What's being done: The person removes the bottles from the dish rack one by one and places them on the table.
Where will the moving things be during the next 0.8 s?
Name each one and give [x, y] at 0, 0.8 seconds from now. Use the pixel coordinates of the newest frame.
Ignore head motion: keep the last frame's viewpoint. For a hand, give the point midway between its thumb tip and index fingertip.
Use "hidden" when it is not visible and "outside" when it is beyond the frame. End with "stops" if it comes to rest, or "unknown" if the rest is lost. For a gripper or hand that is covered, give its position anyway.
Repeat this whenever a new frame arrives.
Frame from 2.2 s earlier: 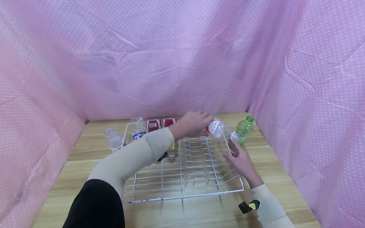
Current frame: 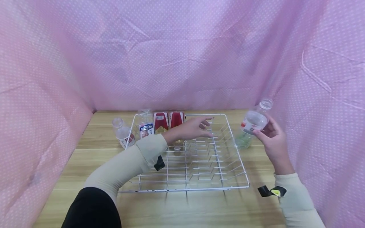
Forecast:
clear bottle with white and red label: [253, 124] [261, 136]
left hand: [213, 127] [203, 126]
right hand: [260, 123] [268, 136]

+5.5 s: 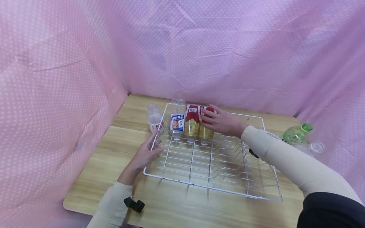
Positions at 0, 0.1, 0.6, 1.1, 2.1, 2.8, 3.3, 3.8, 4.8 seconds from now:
bottle with gold and red label: [207, 125] [207, 124] [210, 124] [211, 124] [208, 128] [204, 126] [198, 128] [194, 132] [172, 126]
left hand: [158, 139] [157, 139] [158, 139] [159, 138] [164, 131] [172, 126] [181, 125] [191, 128] [169, 124]
right hand: [209, 125] [209, 125] [210, 125] [212, 124] [208, 129] [204, 127] [197, 131] [192, 133] [196, 132]

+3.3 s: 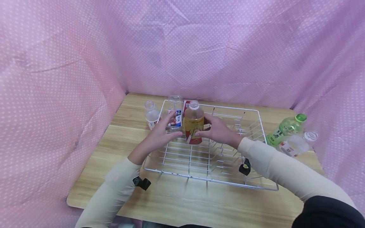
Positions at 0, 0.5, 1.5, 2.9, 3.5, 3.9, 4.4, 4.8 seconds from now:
bottle with gold and red label: [194, 124] [191, 127] [169, 121] [138, 119] [141, 125] [143, 126] stops
bottle with gold and red label: [186, 109] [186, 109] [186, 109] [186, 109] [186, 109] [186, 109] [195, 117] [195, 113]
left hand: [178, 121] [187, 124] [165, 121] [134, 118] [136, 124] [138, 127] [140, 131] [140, 130]

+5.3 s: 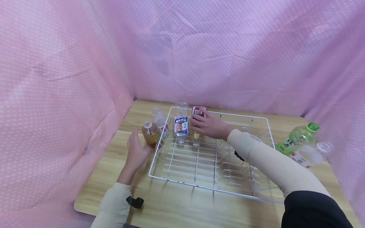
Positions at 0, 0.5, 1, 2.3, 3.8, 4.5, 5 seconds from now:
bottle with gold and red label: [198, 125] [201, 125] [206, 132] [204, 131] [198, 138] [213, 134] [233, 133]
left hand: [141, 138] [146, 131] [166, 129] [188, 128] [195, 133] [193, 132] [191, 130]
right hand: [196, 127] [201, 128] [206, 134] [203, 132] [197, 138] [212, 136] [233, 135]

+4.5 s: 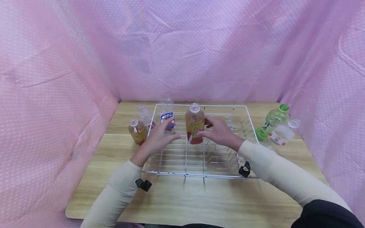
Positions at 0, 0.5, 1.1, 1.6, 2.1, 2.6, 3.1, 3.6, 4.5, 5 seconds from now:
bottle with gold and red label: [195, 125] [214, 121] [240, 124] [263, 125] [286, 133] [291, 147] [284, 154] [279, 156] stops
right hand: [195, 128] [215, 124] [241, 127] [265, 131] [289, 139] [293, 152] [286, 159] [282, 161] [289, 164] [278, 171]

